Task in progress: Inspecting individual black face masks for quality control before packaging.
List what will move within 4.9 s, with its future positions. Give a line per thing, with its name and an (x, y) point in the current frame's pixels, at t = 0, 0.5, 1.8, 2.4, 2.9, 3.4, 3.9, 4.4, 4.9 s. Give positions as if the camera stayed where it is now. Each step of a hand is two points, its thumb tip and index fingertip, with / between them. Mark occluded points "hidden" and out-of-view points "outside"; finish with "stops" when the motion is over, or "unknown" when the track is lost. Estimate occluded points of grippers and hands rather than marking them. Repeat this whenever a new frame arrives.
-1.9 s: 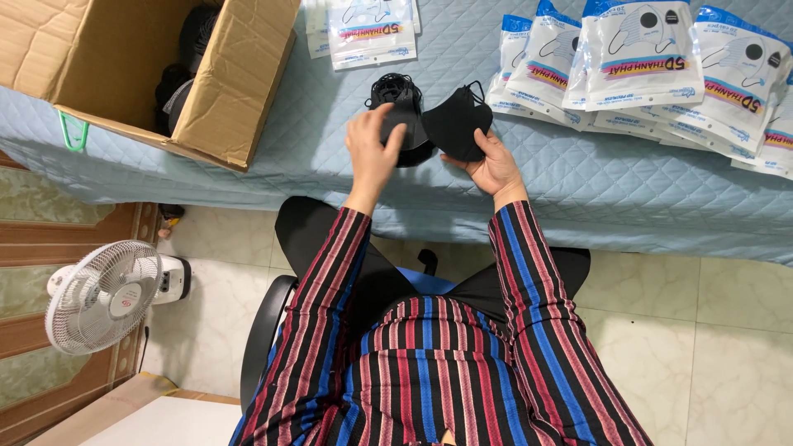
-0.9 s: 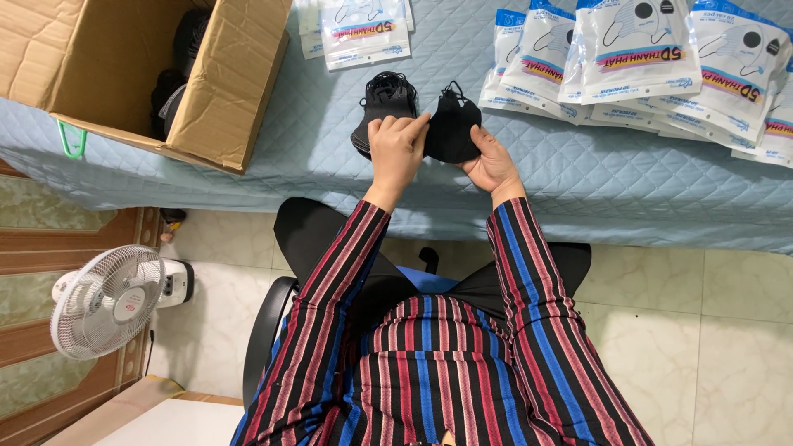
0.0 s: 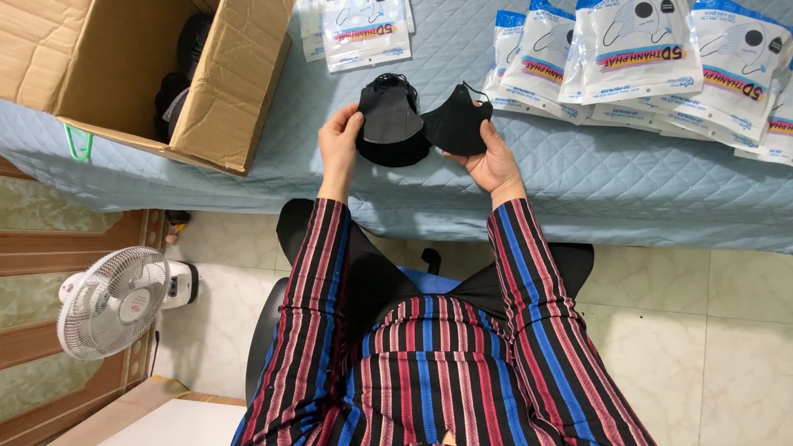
stack of black face masks: (394, 136) (394, 136) (381, 130) (343, 152) (301, 166) (261, 98) (242, 87) (279, 119) (310, 180)
white and blue plastic mask pouch: (367, 31) (367, 31) (367, 31) (367, 31) (367, 31) (357, 12) (377, 12) (413, 66) (441, 98)
left hand: (360, 113)/(361, 102) (372, 127)/(355, 107) (399, 135)/(376, 122) (395, 154)/(352, 107) (393, 170)/(390, 132) (348, 124)/(338, 108) (346, 118)/(340, 103) (354, 123)/(339, 107) (358, 153)/(351, 140)
right hand: (484, 118)/(473, 105) (485, 118)/(473, 105) (413, 142)/(434, 113) (403, 135)/(409, 125) (381, 158)/(380, 145) (377, 50)/(368, 28) (384, 50)/(386, 46) (427, 111)/(433, 114) (432, 140)/(438, 140)

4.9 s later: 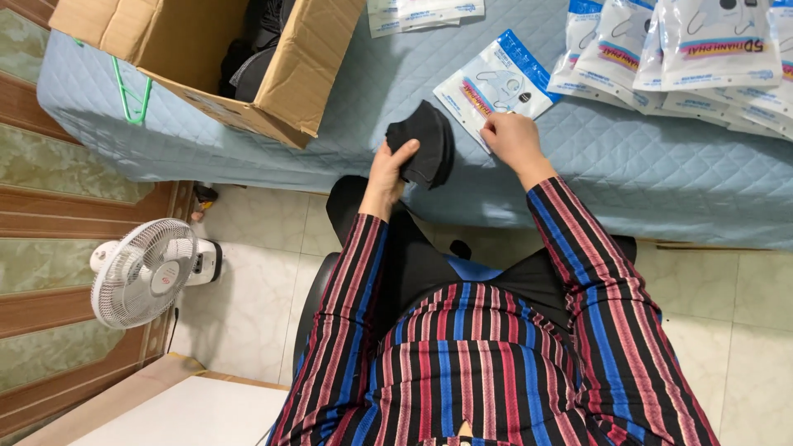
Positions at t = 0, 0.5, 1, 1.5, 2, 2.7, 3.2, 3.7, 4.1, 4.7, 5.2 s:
stack of black face masks: (423, 145) (422, 166) (466, 202) (479, 184) (490, 190) (479, 178) (468, 169) (463, 165) (464, 167) stops
white and blue plastic mask pouch: (496, 90) (499, 82) (487, 128) (498, 123) (489, 137) (490, 112) (506, 120) (500, 118) (499, 113) (503, 117) (491, 115)
left hand: (419, 137)/(409, 124) (416, 161)/(409, 152) (468, 199)/(476, 171) (451, 186)/(484, 169) (463, 182)/(494, 177) (482, 172)/(472, 135) (471, 165)/(460, 126) (454, 155)/(445, 128) (465, 155)/(458, 126) (473, 146)/(455, 128) (463, 139)/(464, 146)
right hand: (483, 132)/(488, 132) (473, 115)/(473, 117) (478, 152)/(481, 148) (480, 159)/(491, 158) (522, 129)/(528, 126) (494, 150)/(501, 109) (509, 139)/(513, 111) (505, 146)/(513, 117) (486, 152)/(492, 123) (478, 155)/(479, 132) (474, 147)/(473, 134)

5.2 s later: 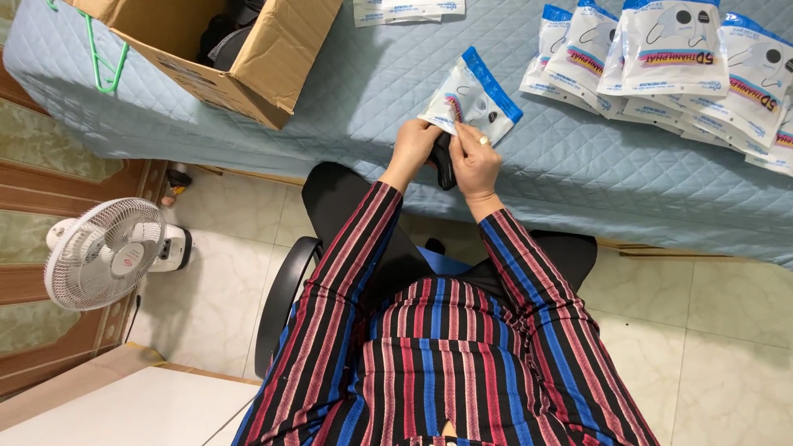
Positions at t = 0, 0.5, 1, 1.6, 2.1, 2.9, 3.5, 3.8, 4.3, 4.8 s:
white and blue plastic mask pouch: (471, 100) (462, 90) (445, 106) (481, 110) (480, 127) (745, 85) (715, 62) (706, 56) (677, 64) (677, 64)
left hand: (444, 126)/(445, 134) (460, 159)/(440, 115) (439, 137)/(439, 124) (466, 142)/(461, 126) (460, 132)/(457, 132) (460, 151)/(458, 121) (470, 166)/(464, 120) (471, 166)/(466, 120) (468, 172)/(463, 123) (467, 179)/(461, 132)
right hand: (454, 134)/(454, 121) (462, 127)/(461, 113) (433, 152)/(431, 138) (462, 139)/(467, 131) (486, 158)/(486, 146) (745, 108)/(750, 101) (717, 82)/(716, 87) (712, 76)/(707, 79) (614, 97)/(626, 81) (445, 108)/(453, 87)

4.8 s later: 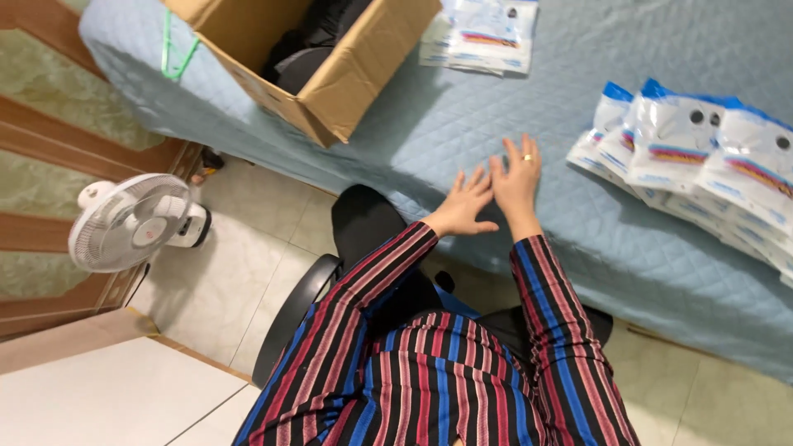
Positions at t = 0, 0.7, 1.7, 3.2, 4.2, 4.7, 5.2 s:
thick bundle of black face masks: hidden outside (388, 35) outside (456, 169) (464, 194) (455, 158)
left hand: (499, 231)/(503, 183) outside (385, 37)/(370, 35) outside (450, 164)/(470, 119) (463, 200)/(460, 161) (443, 163)/(451, 131)
right hand: (492, 157)/(505, 139) (455, 149)/(469, 124) (456, 155)/(471, 129) (454, 147)/(467, 123) (450, 173)/(464, 127) (448, 213)/(458, 170) (519, 207)/(481, 210)

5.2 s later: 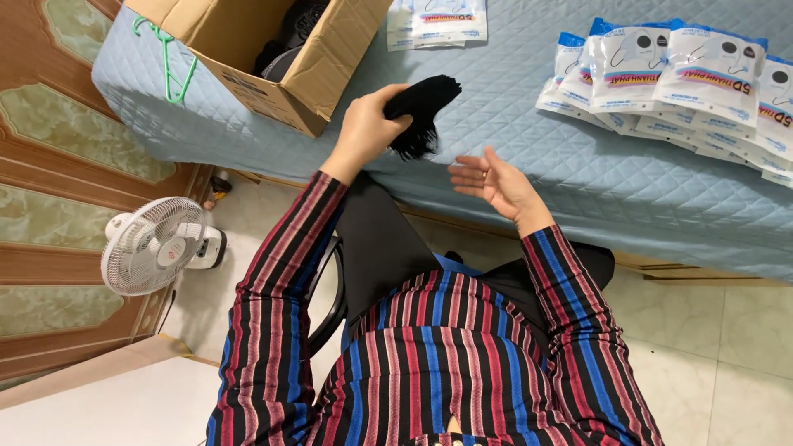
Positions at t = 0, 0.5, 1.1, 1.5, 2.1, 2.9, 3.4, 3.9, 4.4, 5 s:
thick bundle of black face masks: (420, 111) (483, 186) (495, 176) (483, 163) (505, 130) (510, 119) (514, 112) (512, 114) (510, 119) (519, 121)
black face mask: hidden hidden hidden hidden hidden (521, 94) (484, 52) (456, 98) (466, 85) (466, 85)
left hand: (410, 116)/(411, 86) (445, 213)/(489, 198) (476, 168)/(458, 145) (471, 155)/(471, 143) (468, 134)/(457, 117) (485, 116)/(483, 110) (440, 82)/(438, 77) (427, 120)/(422, 105) (464, 129)/(458, 103) (496, 109)/(494, 85)
right hand: (487, 146)/(456, 159) (500, 181)/(482, 167) (506, 177)/(498, 160) (520, 153)/(492, 156) (509, 141)/(504, 127) (514, 127)/(507, 116) (520, 125)/(517, 112) stops

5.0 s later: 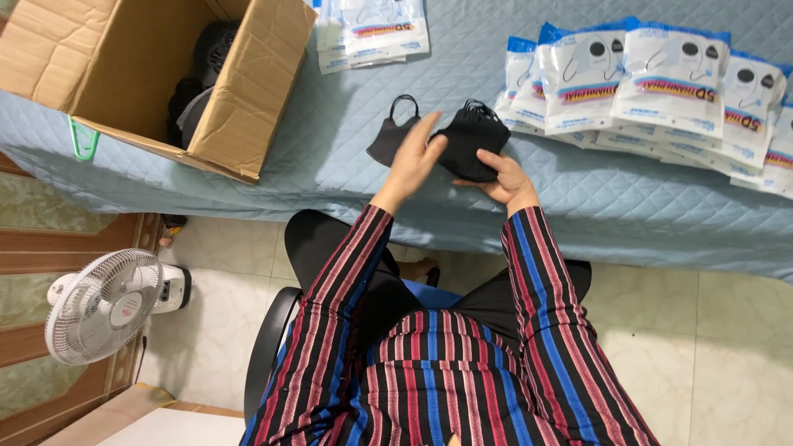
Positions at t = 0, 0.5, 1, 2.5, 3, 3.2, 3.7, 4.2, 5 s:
black face mask: hidden hidden (477, 142) (396, 143) stops
left hand: (444, 139)/(439, 110) (447, 156)/(441, 131) (445, 156)/(446, 146) (381, 150)/(377, 132) (364, 142)/(354, 134) (396, 134)/(392, 121) (460, 145)/(448, 112) (459, 144)/(453, 121) (433, 137)/(434, 125)
right hand: (476, 152)/(468, 137) (477, 153)/(472, 132) (479, 149)/(471, 136) (488, 141)/(475, 134) (483, 144)/(474, 130) (481, 146)/(475, 129) (481, 148)/(473, 132) (480, 148)/(472, 134) (489, 139)/(473, 130)

